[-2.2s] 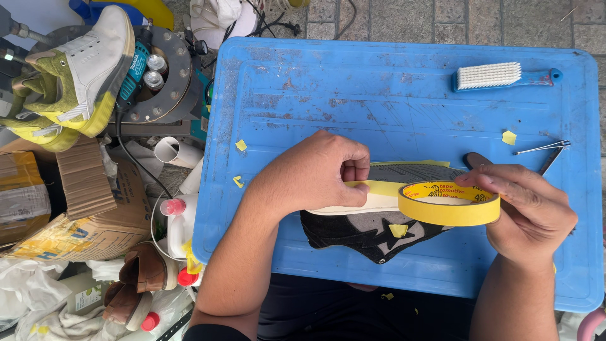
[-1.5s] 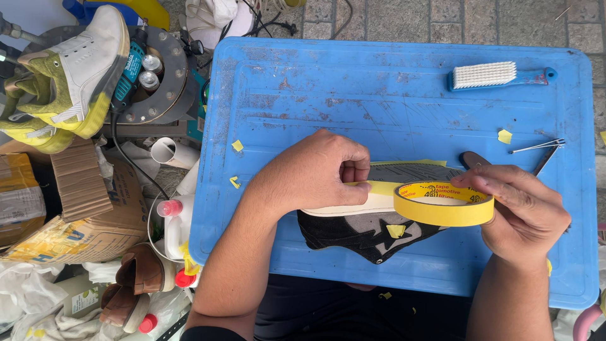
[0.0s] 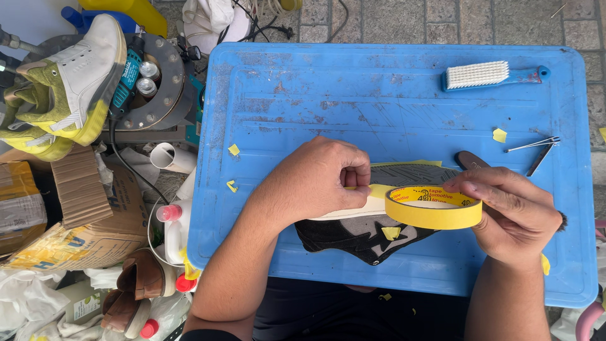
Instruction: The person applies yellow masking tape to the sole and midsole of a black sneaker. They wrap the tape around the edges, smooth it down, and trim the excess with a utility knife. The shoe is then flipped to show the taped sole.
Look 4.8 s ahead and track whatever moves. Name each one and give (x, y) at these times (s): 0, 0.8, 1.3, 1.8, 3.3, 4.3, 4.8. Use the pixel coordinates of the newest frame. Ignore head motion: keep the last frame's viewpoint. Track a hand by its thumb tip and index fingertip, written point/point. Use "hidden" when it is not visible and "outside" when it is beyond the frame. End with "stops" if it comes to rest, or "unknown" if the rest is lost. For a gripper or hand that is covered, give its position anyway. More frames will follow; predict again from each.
yellow masking tape roll: (434, 207) (430, 207) (430, 204) (462, 202) (458, 206) (455, 208) (454, 211)
left hand: (363, 195)/(361, 188) (367, 195)/(363, 186) (369, 195)/(364, 186) (369, 196)/(365, 188) (364, 197)/(365, 190) (362, 200)/(361, 191) (366, 203)/(361, 172)
right hand: (461, 207)/(468, 179) (460, 208)/(465, 180) (456, 208)/(463, 181) (496, 217)/(491, 183) (492, 221)/(492, 182) (489, 227)/(490, 186) (491, 229)/(489, 190)

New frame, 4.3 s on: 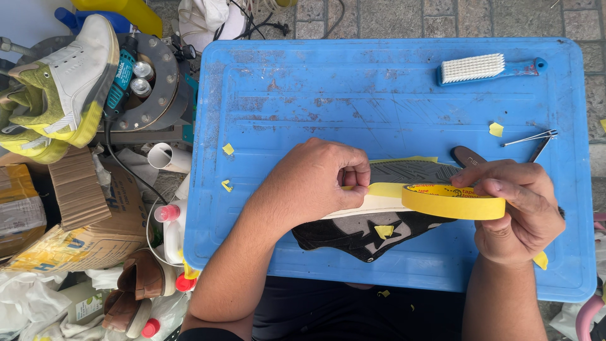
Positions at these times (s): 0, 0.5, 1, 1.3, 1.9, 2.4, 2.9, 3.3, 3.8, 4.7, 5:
yellow masking tape roll: (454, 202) (452, 204) (454, 206) (453, 206) (447, 210) (440, 213) (446, 212) (448, 211) (451, 206) (446, 207) (445, 208)
left hand: (360, 195)/(359, 187) (364, 198)/(359, 168) (366, 192)/(361, 186) (367, 192)/(363, 186) (363, 200)/(361, 192) (362, 199)/(360, 189) (375, 196)/(367, 191) stops
right hand: (487, 220)/(487, 179) (489, 222)/(487, 183) (489, 222)/(490, 183) (489, 224)/(489, 184) (481, 230)/(479, 189) (477, 234)/(471, 190) (477, 228)/(481, 186) (476, 226)/(481, 187) (477, 216)/(485, 182) (475, 221)/(481, 182) (475, 222)/(479, 185)

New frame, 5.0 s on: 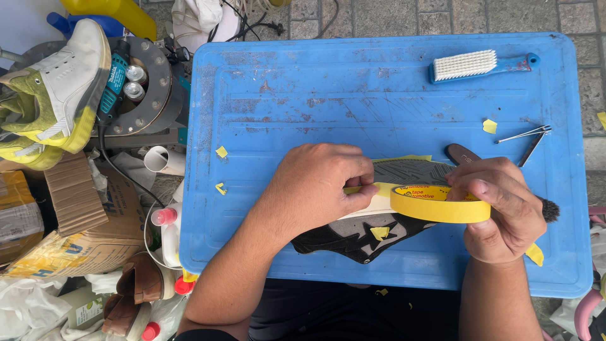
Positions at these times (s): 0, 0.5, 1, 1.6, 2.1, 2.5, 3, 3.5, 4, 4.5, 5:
yellow masking tape roll: (440, 204) (439, 205) (439, 205) (451, 205) (469, 211) (462, 239) (474, 231) (476, 224) (479, 229) (494, 231) (501, 239)
black sneaker with star logo: (376, 208) (377, 208) (375, 209) (380, 210) (380, 212) (377, 221) (379, 226) (376, 217) (378, 216) (384, 217) (387, 218)
left hand: (373, 192)/(364, 188) (373, 194)/(361, 190) (375, 194)/(365, 188) (381, 194)/(369, 187) (379, 195)/(365, 188) (373, 203)/(360, 196) (376, 206)/(363, 198) (375, 201)/(361, 195) (375, 201)/(361, 198) (382, 204)/(369, 198) (385, 202)/(381, 197)
right hand: (470, 217)/(473, 180) (470, 217)/(473, 180) (469, 218)/(474, 181) (483, 210)/(492, 178) (459, 191)/(532, 182) (472, 207)/(478, 196) (472, 212)/(488, 209) (474, 189)/(493, 196) (490, 200)/(487, 191) (517, 203)/(506, 200) (524, 209)/(511, 200)

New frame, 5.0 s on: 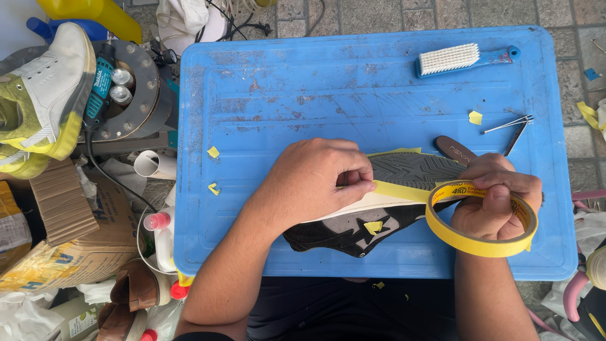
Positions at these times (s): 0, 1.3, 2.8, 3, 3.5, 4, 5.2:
yellow masking tape roll: (482, 218) (480, 213) (491, 211) stops
black sneaker with star logo: (373, 204) (376, 202) (388, 201) (389, 200) (392, 202) stops
left hand: (370, 187)/(366, 183) (370, 189)/(364, 183) (395, 186)/(394, 181) (396, 184)/(395, 179) (392, 190)/(392, 183) (406, 188)/(401, 183) (407, 190)/(396, 183)
right hand: (502, 187)/(490, 180) (506, 183)/(497, 180) (516, 183)/(506, 181) (520, 183)/(509, 180) (521, 184)/(510, 180) (524, 186)/(511, 183) (527, 192)/(518, 182)

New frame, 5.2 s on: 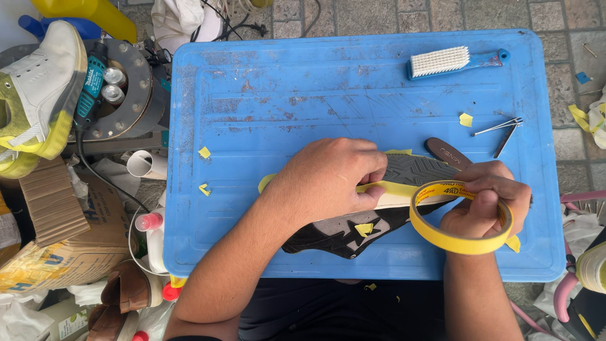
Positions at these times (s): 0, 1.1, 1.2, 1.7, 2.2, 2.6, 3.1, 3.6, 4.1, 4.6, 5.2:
yellow masking tape roll: (461, 217) (466, 222) (467, 222) (468, 220) (469, 219) (471, 220) (470, 216) (470, 215) (472, 215) (476, 212) (485, 208)
black sneaker with star logo: (364, 206) (364, 208) (364, 208) (365, 208) (366, 208) (365, 209) (365, 208) (368, 210) (372, 209) (376, 209) (378, 209)
left hand: (376, 193)/(364, 185) (374, 196)/(365, 186) (376, 196)/(366, 186) (375, 197)/(366, 187) (377, 196)/(367, 188) (377, 196)/(367, 188) (384, 194)/(372, 184) (393, 198)/(376, 181) (414, 195)/(407, 180) (416, 196)/(408, 181) (420, 197)/(413, 182)
right hand: (491, 196)/(486, 186) (466, 186)/(507, 205) (466, 186)/(507, 204) (471, 185)/(510, 204) (474, 182)/(509, 203) (474, 186)/(510, 204) (474, 183)/(509, 201) (478, 185)/(510, 202) (480, 182)/(511, 200) (481, 179)/(512, 196) (468, 178)/(519, 191)

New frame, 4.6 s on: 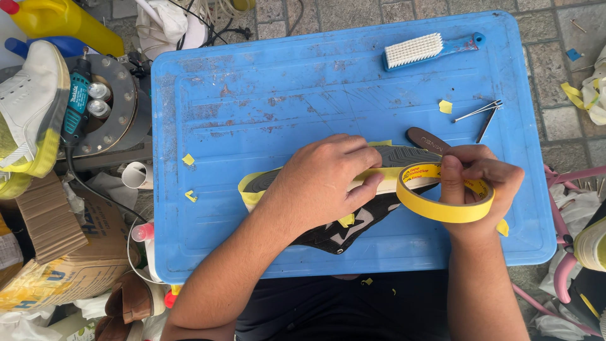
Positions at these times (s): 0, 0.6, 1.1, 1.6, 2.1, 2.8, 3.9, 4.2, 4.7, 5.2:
yellow masking tape roll: (445, 192) (453, 188) (456, 192) (458, 187) (457, 186) (453, 192) (456, 200) stops
left hand: (379, 180)/(372, 167) (384, 182)/(377, 167) (386, 183)/(378, 168) (387, 178)/(377, 169) (392, 176)/(391, 165) (389, 187)/(385, 174) (395, 191)/(384, 177) (395, 190)/(384, 178) (393, 191)/(383, 179) (397, 191)/(385, 183)
right hand: (448, 159)/(478, 174) (435, 159)/(484, 168) (441, 162)/(489, 171) (444, 158)/(468, 158) (447, 158)/(475, 163) (449, 165)/(475, 175) (455, 169)/(483, 180) (459, 169)/(485, 181) stops

